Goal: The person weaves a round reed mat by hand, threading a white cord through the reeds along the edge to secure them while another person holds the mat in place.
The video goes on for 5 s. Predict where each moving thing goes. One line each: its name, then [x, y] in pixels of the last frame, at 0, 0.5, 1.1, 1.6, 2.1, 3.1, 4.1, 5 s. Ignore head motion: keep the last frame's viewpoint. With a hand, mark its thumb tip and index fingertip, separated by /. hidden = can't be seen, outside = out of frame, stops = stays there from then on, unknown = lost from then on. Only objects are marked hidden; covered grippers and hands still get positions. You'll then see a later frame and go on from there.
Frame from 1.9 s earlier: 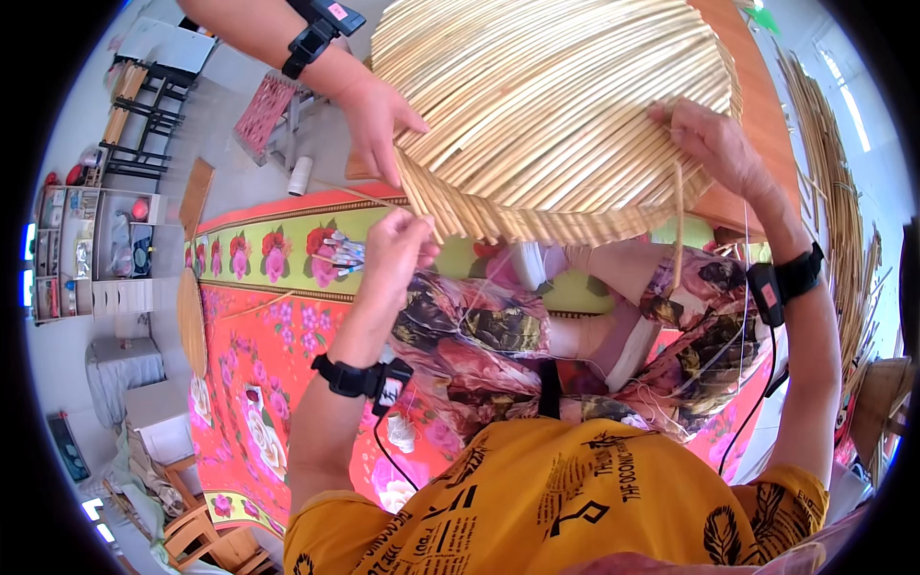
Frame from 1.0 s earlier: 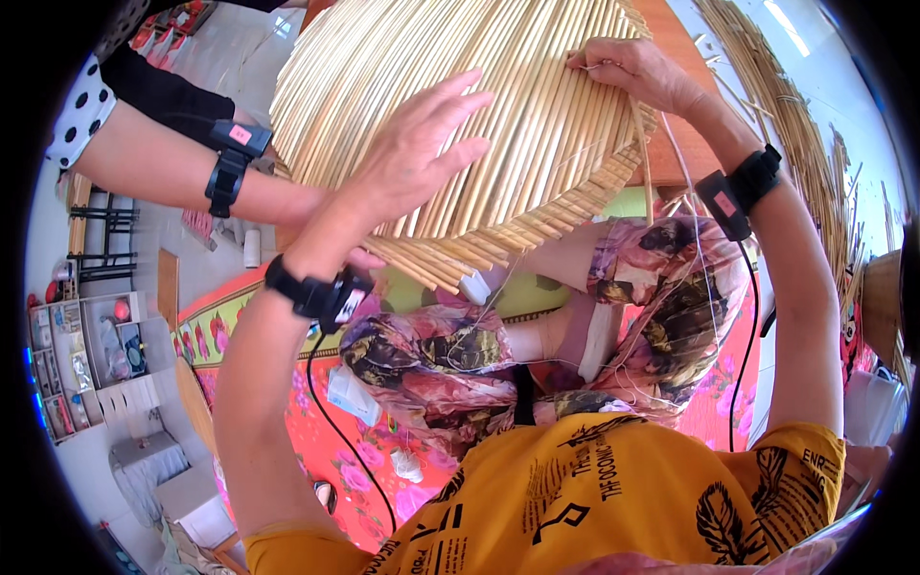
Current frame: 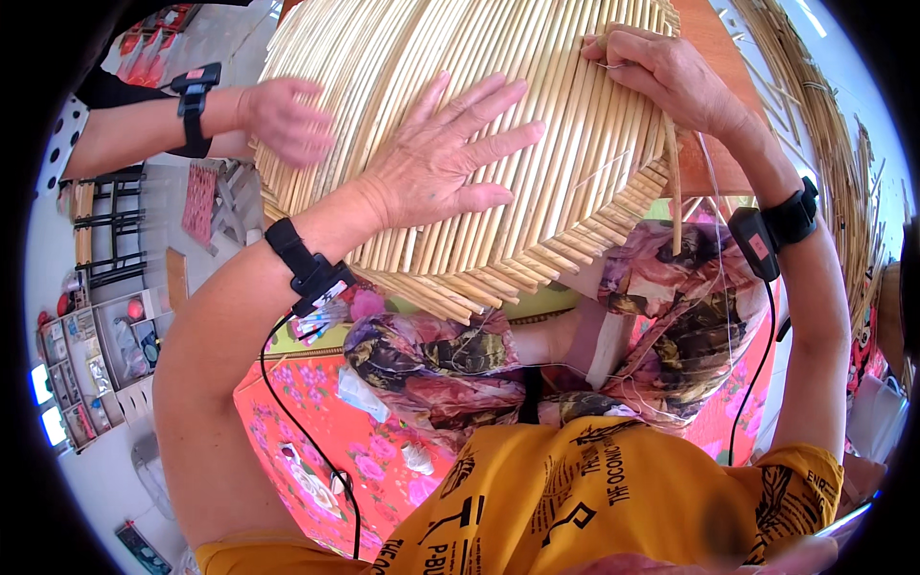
white cord: [716, 208] [717, 213] [722, 241] [640, 273] [682, 242] [643, 276] [729, 287] [727, 277]
left hand: [502, 193]/[541, 131] [504, 191]/[545, 144] [502, 189]/[546, 147] [498, 188]/[543, 152] [504, 188]/[547, 152] [508, 183]/[561, 162] [521, 192]/[568, 164] unknown
right hand: [618, 66]/[626, 62] [620, 63]/[620, 61] [659, 343]/[659, 342] [574, 378]/[574, 368] [570, 297]/[574, 279] [591, 335]/[596, 336] [544, 232]/[524, 213] [537, 227]/[517, 209]

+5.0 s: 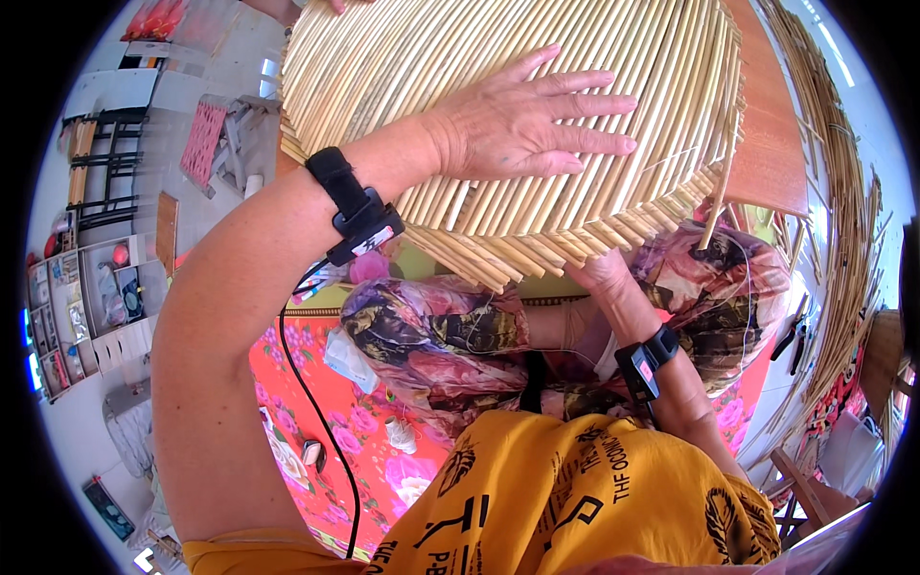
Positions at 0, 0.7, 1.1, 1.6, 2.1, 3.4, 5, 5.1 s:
white cord: [750, 287] [750, 289] [751, 290] [743, 282] [739, 282] [691, 258] [756, 181] [762, 181]
right hand: [574, 207]/[552, 186] [579, 208]/[553, 195] [575, 201]/[545, 182] [550, 213]/[545, 185] [534, 239]/[524, 215] [551, 184]/[558, 168] [890, 220]/[890, 209] [865, 202]/[863, 186]

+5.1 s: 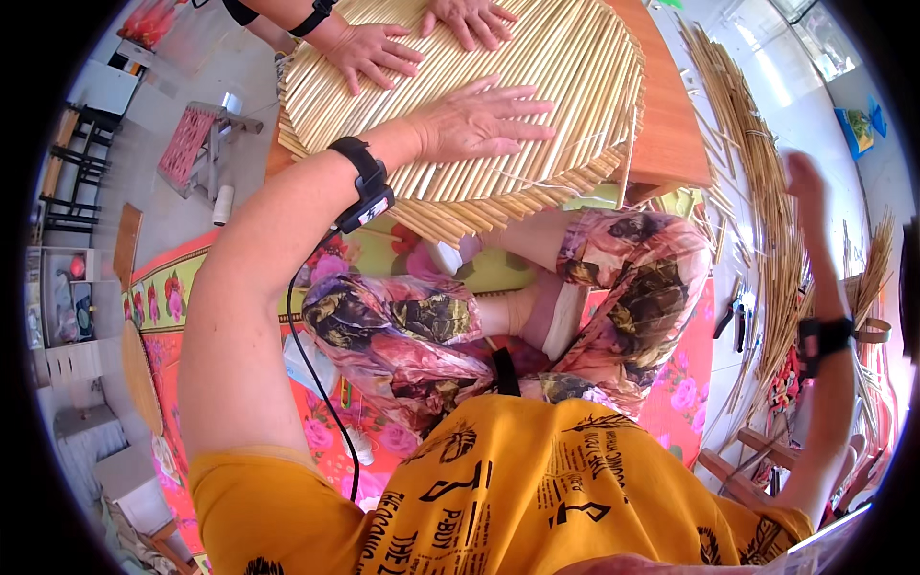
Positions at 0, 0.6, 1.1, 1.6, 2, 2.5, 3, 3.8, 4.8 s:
white cord: [676, 178] [662, 169] [543, 186] [661, 179] [522, 171] [607, 277] [600, 323] [529, 264] [489, 283]
left hand: [511, 151]/[542, 134] [523, 150]/[555, 132] [525, 151]/[554, 132] [526, 153]/[552, 129] [521, 145]/[551, 128] [519, 152]/[539, 127] [449, 173]/[462, 179] [477, 148]/[480, 168] [517, 380]/[515, 375]
right hand: [772, 170]/[769, 159] [555, 193]/[561, 191] [551, 166]/[546, 184] [522, 183]/[537, 179] [531, 108]/[531, 125] [672, 350]/[679, 354] [676, 287]/[666, 272] [517, 184]/[521, 175] [575, 354]/[578, 340]

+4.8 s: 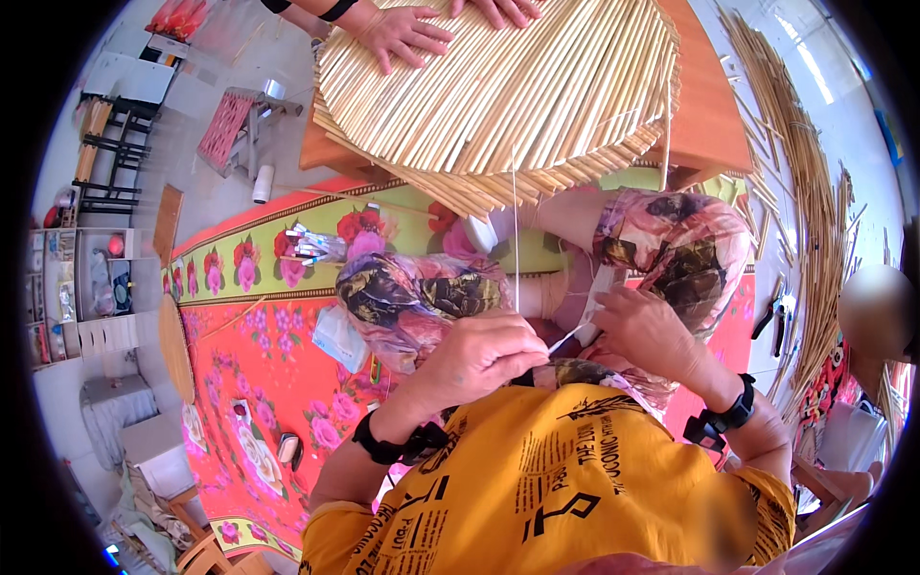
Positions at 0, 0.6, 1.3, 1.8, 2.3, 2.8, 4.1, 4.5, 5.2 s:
white cord: [516, 259] [538, 212] [533, 226] [531, 229] [525, 226] [524, 219] [523, 204] [518, 182] [527, 224]
left hand: [538, 360]/[536, 354] [534, 316]/[535, 297] [539, 246]/[544, 245] [531, 246]/[536, 246] [526, 247]/[528, 247] [525, 246]/[526, 246] [473, 163]/[493, 153] [500, 125]/[514, 124] [480, 149]/[500, 145]
right hand: [603, 339]/[607, 325] [560, 261]/[558, 269] [568, 274]/[562, 281] [568, 275]/[566, 281] [564, 255]/[557, 260] [548, 244]/[542, 249] [546, 245]/[538, 247] [538, 271]/[538, 267] [559, 325]/[576, 319]

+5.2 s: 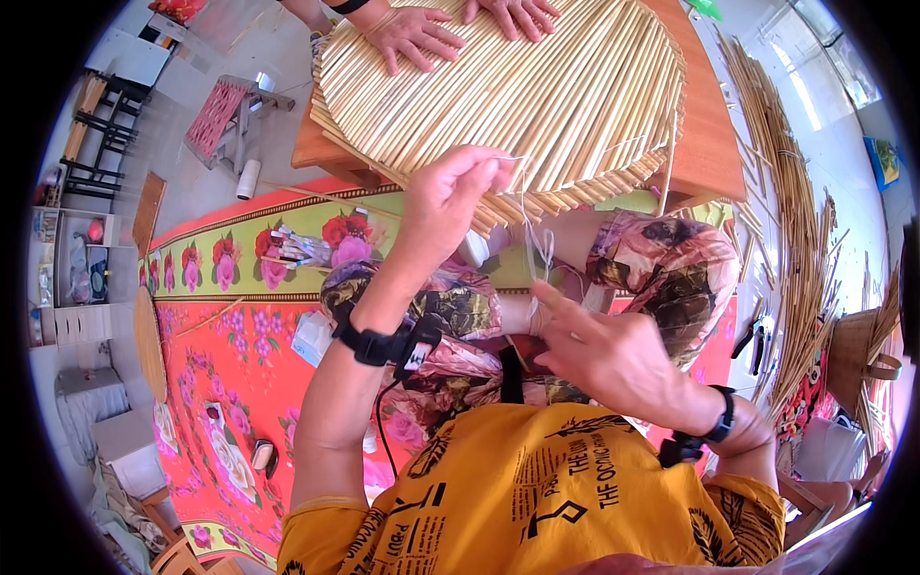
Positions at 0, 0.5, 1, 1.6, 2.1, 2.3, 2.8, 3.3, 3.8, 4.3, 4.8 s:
white cord: [535, 244] [531, 217] [463, 266] [424, 320] [431, 290] [418, 300] [388, 381] [428, 379] [508, 365] [492, 349] [397, 306]
short reed stick: [670, 165] [670, 165] [670, 165] [670, 165] [670, 165] [670, 165] [670, 165] [663, 161] [706, 163] [655, 121] [696, 143]
left hand: [491, 163]/[510, 161] [478, 163]/[485, 197] [338, 281]/[345, 341] [266, 381]/[288, 427] [306, 388]/[315, 407] [277, 419]/[290, 437] [264, 445]/[278, 460] [288, 417]/[298, 430] [290, 387]/[297, 399] [298, 391]/[306, 400] [315, 434]/[326, 445]
right hand: [561, 347]/[578, 341] [523, 125]/[511, 86] [520, 125]/[511, 85] [518, 124]/[507, 86] [568, 217]/[568, 207] [542, 186]/[538, 170] [540, 212]/[548, 205] [637, 219]/[632, 231] [768, 258]/[757, 271] [791, 279]/[801, 275] [506, 270]/[499, 249]

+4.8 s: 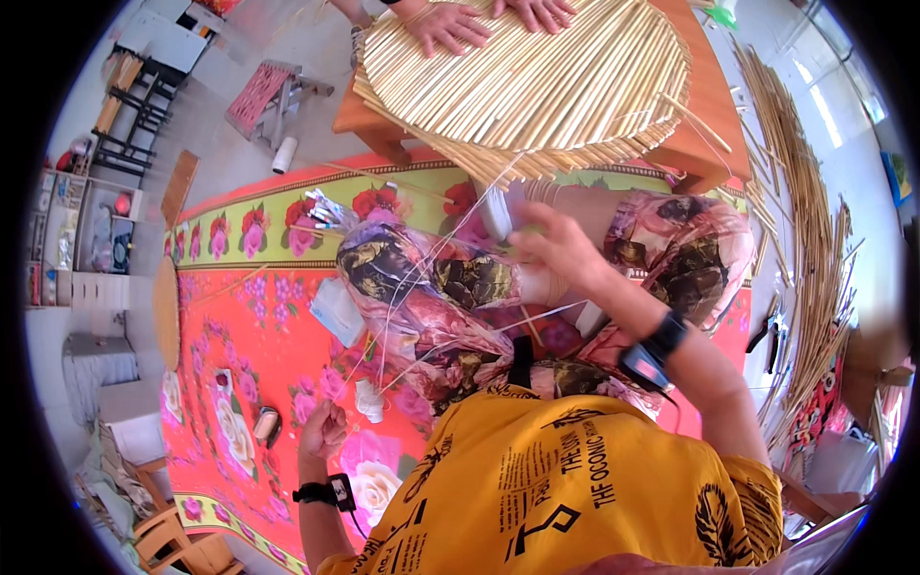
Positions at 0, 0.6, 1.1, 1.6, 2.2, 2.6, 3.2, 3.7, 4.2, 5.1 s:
white cord: [417, 280] [435, 270] [475, 201] [514, 204] [515, 223] [523, 314] [514, 277] [537, 239] [500, 253] [493, 246]
left hand: [322, 400]/[331, 412] [330, 313]/[325, 305] [565, 129]/[579, 104] [565, 134]/[583, 108] [490, 228]/[498, 229] [504, 225]/[503, 205] [504, 178]/[514, 171] [532, 291]/[526, 269] [488, 292]/[490, 297] [472, 299]/[467, 309]
right hand: [523, 231]/[517, 215] [587, 245]/[586, 237] [511, 216]/[510, 230] [482, 241]/[491, 242] [601, 310]/[601, 288] [640, 344]/[646, 315] [618, 297]/[620, 278] [584, 192]/[570, 199] [538, 158]/[523, 151] [561, 161]/[556, 147]

